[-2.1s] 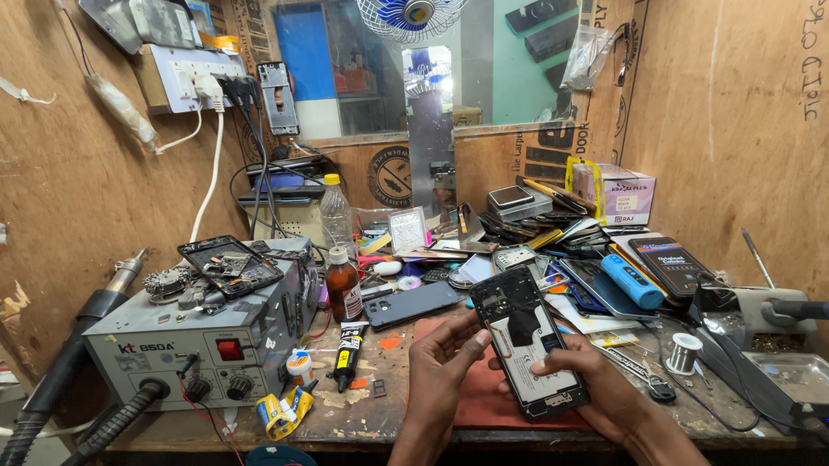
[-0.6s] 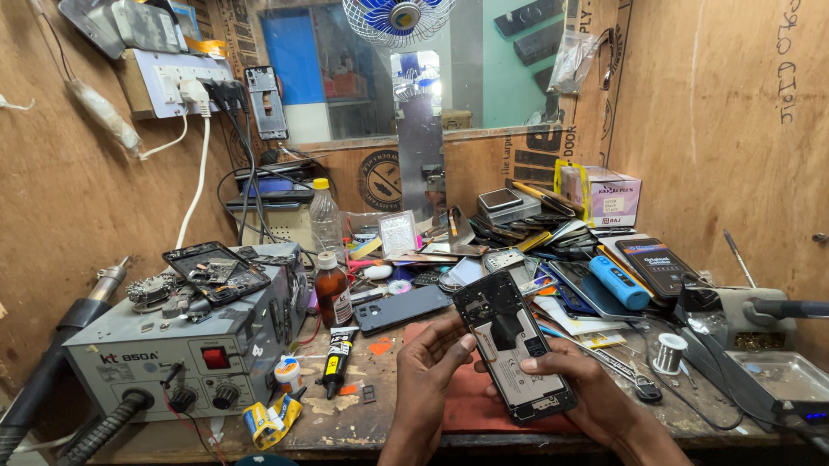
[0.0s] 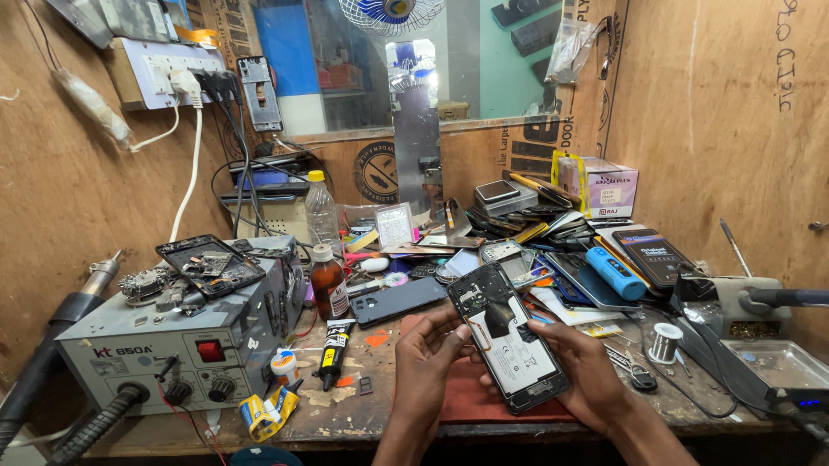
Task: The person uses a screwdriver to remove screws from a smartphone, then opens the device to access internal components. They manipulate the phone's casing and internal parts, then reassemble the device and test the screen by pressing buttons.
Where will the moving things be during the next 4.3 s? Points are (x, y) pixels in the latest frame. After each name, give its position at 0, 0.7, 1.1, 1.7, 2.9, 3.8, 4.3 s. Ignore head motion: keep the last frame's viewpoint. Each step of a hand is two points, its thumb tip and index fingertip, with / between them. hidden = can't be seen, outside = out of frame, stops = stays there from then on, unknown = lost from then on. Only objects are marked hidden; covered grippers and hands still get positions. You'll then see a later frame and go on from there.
black smartphone with back cover removed: (506, 338) (511, 335) (524, 332) (508, 345) (501, 346) (495, 343) (495, 336)
left hand: (464, 329)/(466, 310) (468, 330)/(462, 309) (482, 321)/(483, 307) (468, 320)/(483, 318) (459, 327)/(475, 340) (454, 325)/(471, 337) (462, 330)/(470, 334)
right hand: (536, 323)/(490, 328) (546, 310)/(497, 317) (519, 325)/(500, 312) (501, 363)/(504, 316) (490, 378)/(499, 304) (478, 375)/(500, 293) (475, 368)/(510, 337)

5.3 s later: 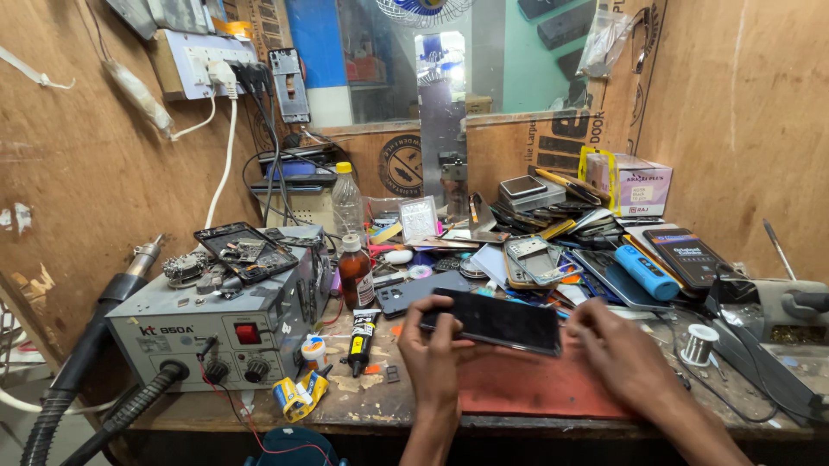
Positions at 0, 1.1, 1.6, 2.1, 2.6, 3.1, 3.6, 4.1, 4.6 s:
black smartphone with back cover removed: (492, 322) (505, 321) (505, 343) (509, 347) (505, 346) (505, 347) (509, 350) (502, 350) (501, 352)
left hand: (451, 313)/(453, 301) (501, 330)/(488, 316) (470, 355)/(483, 332) stops
right hand: (574, 327)/(578, 320) (535, 294)/(534, 286) (511, 331)/(508, 323) (503, 349)/(498, 336) (508, 349)/(500, 337) (507, 351)/(500, 338) (499, 361)/(491, 349) (501, 356)/(491, 341) (499, 357)/(488, 341)

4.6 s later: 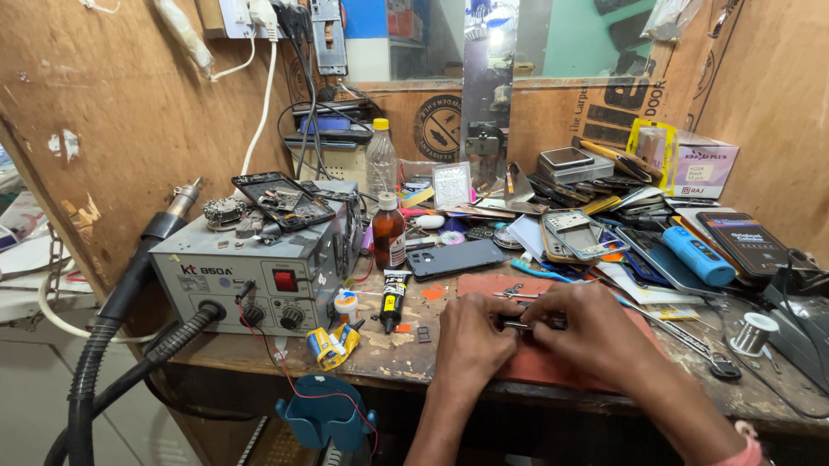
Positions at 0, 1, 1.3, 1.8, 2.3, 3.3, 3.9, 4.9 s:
black smartphone with back cover removed: (539, 322) (548, 321) (548, 320) (550, 321) (563, 317) (558, 302) (562, 300) (559, 306)
left hand: (513, 326)/(517, 302) (514, 329)/(524, 307) (514, 333)/(523, 309) (511, 333)/(522, 310) (510, 327)/(520, 308) (511, 287)/(531, 295) (521, 286)/(532, 290) (526, 285)/(540, 295)
right hand: (537, 327)/(525, 311) (545, 329)/(536, 315) (553, 332)/(549, 318) (562, 332)/(555, 323) (562, 333)/(555, 279) (550, 342)/(578, 286) (546, 339)/(579, 291) (548, 340)/(576, 294)

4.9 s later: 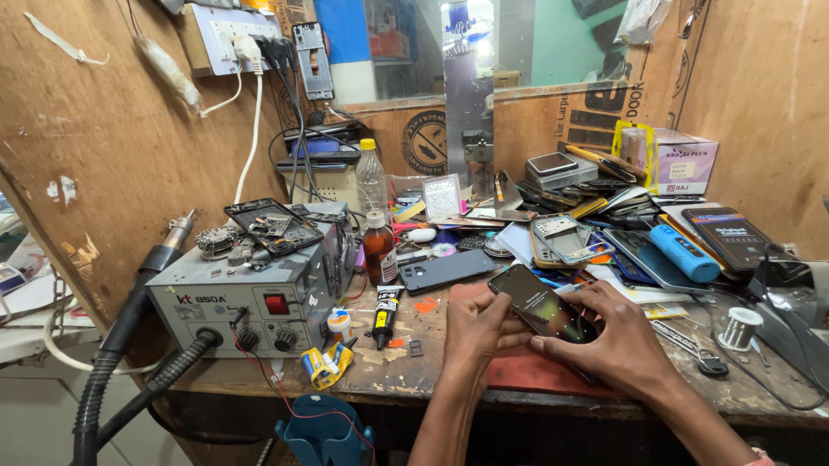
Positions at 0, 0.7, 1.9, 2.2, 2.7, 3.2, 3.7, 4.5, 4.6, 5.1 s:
black smartphone with back cover removed: (544, 312) (544, 308) (556, 297) (556, 293) (541, 293) (550, 293) (556, 293) (563, 284) (563, 285) (576, 279)
left hand: (510, 293)/(525, 302) (510, 293)/(519, 305) (541, 290)/(538, 273) (543, 293)/(535, 266) (542, 287)/(531, 272) (551, 295)/(535, 265) (562, 306)/(548, 267) (578, 323)/(561, 262) (579, 325)/(562, 262) (584, 334)/(583, 292)
right hand: (535, 346)/(562, 298) (531, 347)/(558, 290) (567, 349)/(566, 273) (546, 338)/(559, 267) (546, 288)/(551, 261) (540, 290)/(543, 258) (546, 289)/(549, 257) (551, 269)/(545, 265) (554, 268)/(549, 262) (566, 264)/(563, 252)

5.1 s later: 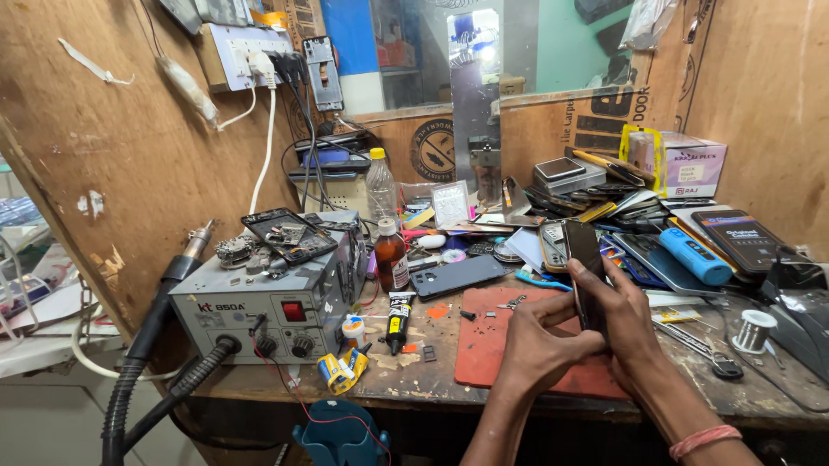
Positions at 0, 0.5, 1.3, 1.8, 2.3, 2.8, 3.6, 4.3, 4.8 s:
left hand: (598, 338)/(596, 296) (605, 348)/(596, 284) (608, 345)/(605, 287) (614, 352)/(616, 295) (595, 330)/(602, 278) (588, 326)/(593, 325) (588, 327)/(591, 311) (593, 332)/(599, 328) (591, 338)/(584, 343)
right hand: (578, 268)/(574, 256) (587, 264)/(579, 255) (589, 263)/(582, 257) (591, 263)/(584, 258) (595, 264)/(582, 267) (569, 276)/(572, 258) (589, 289)/(590, 256) (576, 283)/(581, 250) (575, 277)/(579, 256)

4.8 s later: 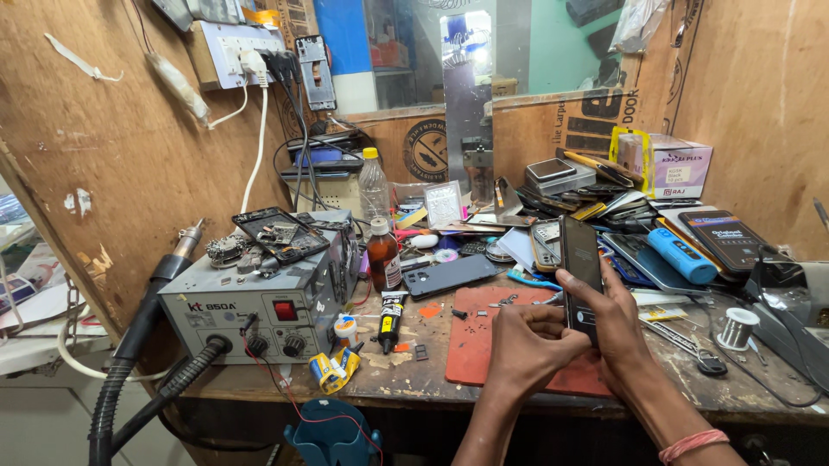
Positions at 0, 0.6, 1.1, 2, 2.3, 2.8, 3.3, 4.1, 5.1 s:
left hand: (578, 334)/(572, 339) (577, 334)/(578, 325) (577, 331)/(577, 307) (572, 325)/(570, 294) (578, 330)/(574, 292) (585, 327)/(583, 304) (578, 324)/(563, 299) (575, 333)/(571, 292) (578, 330)/(567, 308)
right hand: (563, 275)/(567, 254) (566, 271)/(568, 261) (572, 268)/(568, 266) (582, 254)/(572, 279) (584, 259)/(569, 289) (585, 260)/(572, 273) (572, 274)/(565, 276) (593, 267)/(570, 286) (581, 271)/(566, 293)

